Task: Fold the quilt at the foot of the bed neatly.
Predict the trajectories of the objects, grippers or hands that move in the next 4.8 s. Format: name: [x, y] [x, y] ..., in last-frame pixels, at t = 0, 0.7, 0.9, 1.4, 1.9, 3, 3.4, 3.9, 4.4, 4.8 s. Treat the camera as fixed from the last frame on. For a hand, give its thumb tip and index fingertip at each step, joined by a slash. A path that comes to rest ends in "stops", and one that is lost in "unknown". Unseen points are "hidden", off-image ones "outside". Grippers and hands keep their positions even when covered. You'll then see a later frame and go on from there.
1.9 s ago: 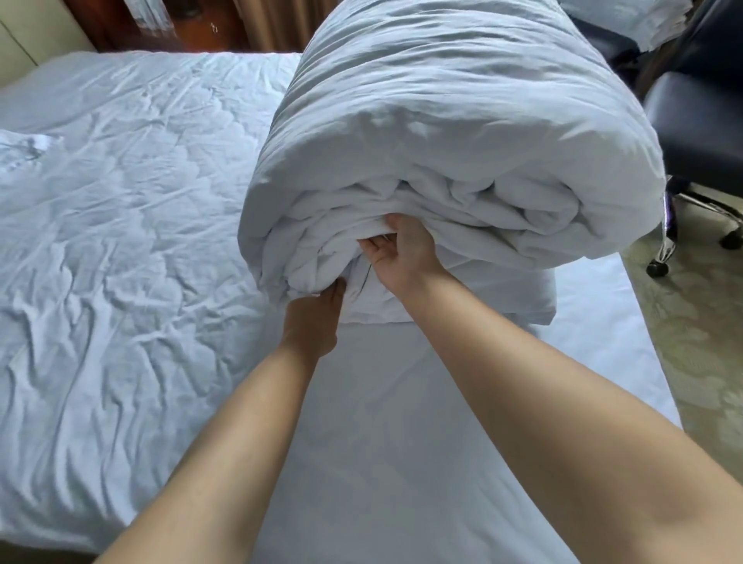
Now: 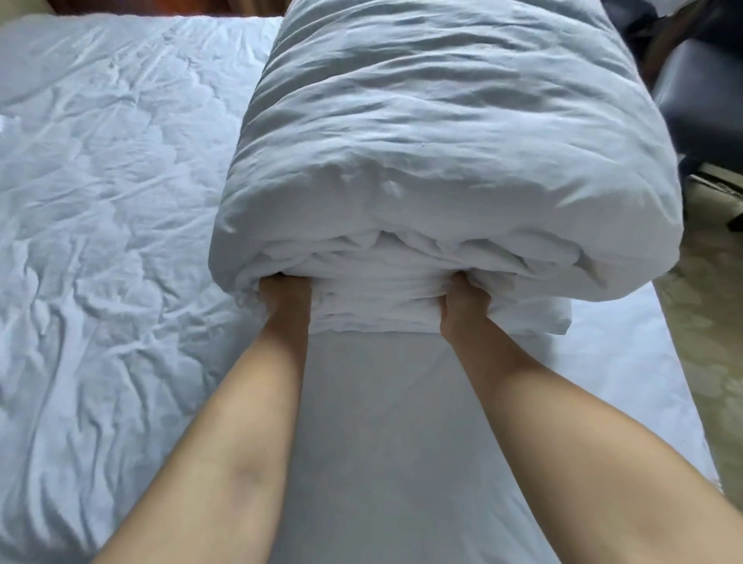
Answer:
white folded quilt: [441, 157] [450, 144] [446, 159] [455, 113] [446, 110] [474, 66] [533, 41] [510, 67] [609, 43] [612, 25]
left hand: [294, 266]/[270, 266] [410, 256]/[396, 269] [382, 257]/[370, 270] [370, 260]/[382, 272] [363, 278]/[376, 225] [414, 221]/[421, 226] [497, 214]/[518, 109] [512, 256]/[531, 191] [608, 224]/[560, 194] [635, 141]/[579, 115]
right hand: [455, 270]/[456, 273] [538, 267]/[533, 274] [551, 263]/[540, 278] [484, 257]/[476, 275] [498, 291]/[508, 236] [531, 234]/[531, 250] [646, 211]/[603, 152] [635, 280]/[585, 216] [701, 208]/[641, 165] [684, 116]/[633, 72]

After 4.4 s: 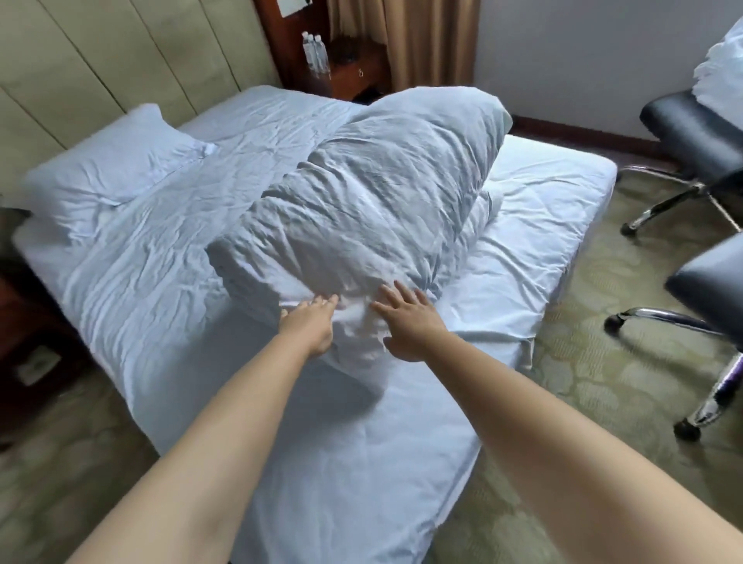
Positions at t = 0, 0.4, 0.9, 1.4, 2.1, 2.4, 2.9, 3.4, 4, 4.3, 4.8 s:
white folded quilt: [362, 227] [375, 217] [365, 208] [380, 199] [394, 202] [378, 228] [387, 217] [394, 203] [376, 224] [379, 223] [401, 195]
left hand: [326, 316]/[331, 293] [363, 281]/[352, 256] [365, 195]/[351, 183] [375, 167]/[360, 160] [414, 183]/[390, 176] [409, 211]/[389, 205] [442, 208]/[419, 203] [440, 175]/[422, 168] [433, 214]/[414, 209] [445, 213]/[423, 204] [407, 203]/[383, 196]
right hand: [388, 333]/[370, 295] [423, 278]/[400, 243] [388, 185]/[377, 163] [398, 147]/[387, 135] [434, 172]/[415, 156] [427, 196]/[409, 181] [457, 195]/[438, 180] [456, 167]/[437, 154] [442, 205]/[426, 188] [461, 203]/[442, 186] [444, 199]/[417, 183]

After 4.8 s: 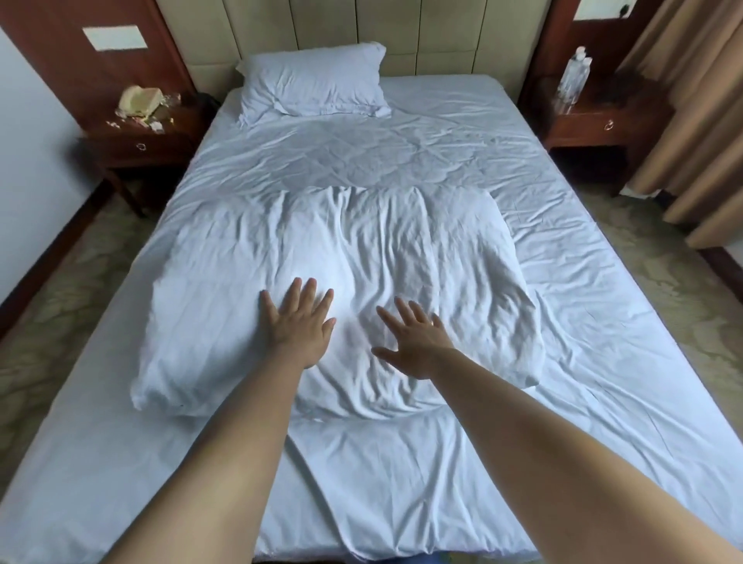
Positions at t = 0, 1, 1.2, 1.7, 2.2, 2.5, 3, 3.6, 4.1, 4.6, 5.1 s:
white folded quilt: [339, 300] [354, 294] [348, 296] [342, 306] [336, 311] [341, 296] [355, 285] [364, 286] [355, 275] [353, 281] [352, 286]
left hand: [334, 313]/[330, 284] [311, 310]/[309, 286] [309, 321]/[307, 293] [282, 386]/[281, 352] [248, 371]/[252, 340] [269, 297]/[275, 271] [292, 230]/[289, 210] [299, 246]/[291, 232] [292, 221]/[286, 205] [293, 216]/[284, 208] [292, 223]/[282, 213]
right hand: [374, 345]/[380, 302] [323, 316]/[336, 283] [317, 333]/[334, 301] [305, 414]/[323, 362] [312, 379]/[323, 341] [306, 312]/[315, 278] [300, 238]/[313, 213] [328, 244]/[342, 226] [304, 221]/[319, 202] [309, 217]/[326, 206] [308, 223]/[324, 211]

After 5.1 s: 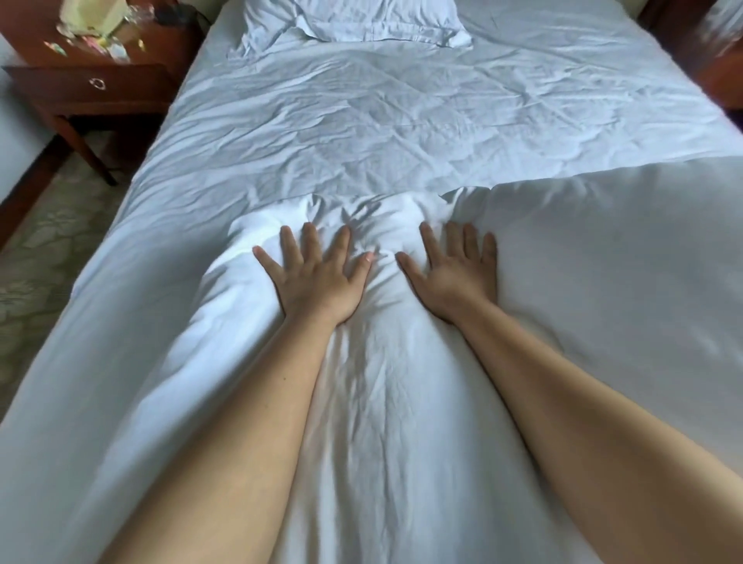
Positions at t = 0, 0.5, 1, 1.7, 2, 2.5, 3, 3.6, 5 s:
white folded quilt: [499, 395] [547, 430] [568, 444] [526, 414] [489, 423] [426, 436] [429, 429] [416, 393] [458, 424]
left hand: [370, 251]/[342, 225] [329, 403]/[318, 344] [313, 561]/[292, 473] outside/[439, 472] outside/[670, 491] outside [740, 378]/[680, 318] [608, 249]/[592, 215] outside/[661, 550]
right hand: [401, 253]/[425, 222] [372, 423]/[404, 349] outside/[422, 478] outside/[516, 481] outside/[735, 465] outside outside/[728, 344] [657, 251]/[660, 213] outside

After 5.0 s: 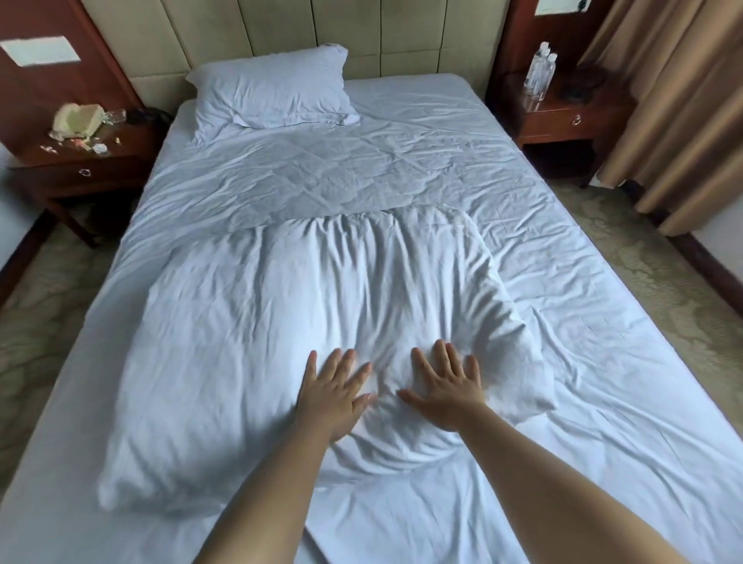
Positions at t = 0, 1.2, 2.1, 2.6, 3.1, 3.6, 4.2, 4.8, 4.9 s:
white folded quilt: [325, 347] [361, 351] [361, 351] [361, 351] [361, 351] [361, 351] [353, 377] [374, 398] [380, 401]
left hand: [376, 389]/[370, 353] [104, 486]/[149, 442] outside/[33, 347] [21, 309]/[72, 298] [14, 264]/[61, 257] [122, 238]/[162, 230] [216, 239]/[238, 239] [251, 267]/[277, 250] [258, 272]/[278, 258]
right hand: [399, 387]/[418, 343] [207, 482]/[226, 411] [88, 383]/[108, 335] [68, 362]/[107, 325] [35, 318]/[73, 284] [155, 279]/[190, 254] [216, 255]/[231, 266] [243, 282]/[270, 285] [248, 284]/[274, 288]

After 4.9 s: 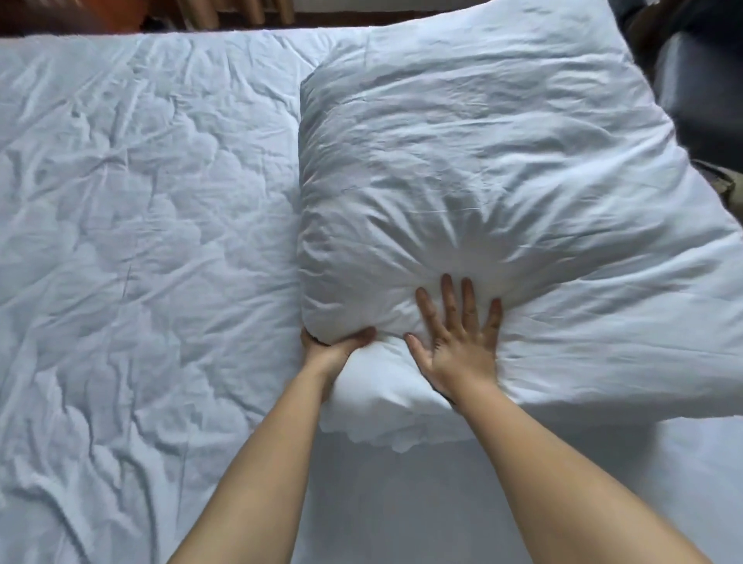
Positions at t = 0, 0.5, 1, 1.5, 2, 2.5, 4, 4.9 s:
white folded quilt: [505, 227] [518, 236] [503, 278] [488, 299] [419, 346] [413, 344] [296, 428] [282, 438]
left hand: [373, 331]/[316, 327] [391, 339]/[363, 345] [405, 457]/[370, 440] [343, 482]/[320, 458] [141, 542]/[153, 510] [112, 531]/[133, 500] outside outside
right hand: [409, 335]/[424, 289] [417, 334]/[447, 283] [419, 435]/[451, 365] [368, 460]/[408, 388] [154, 553]/[211, 471] [137, 542]/[181, 470] outside/[36, 409] outside

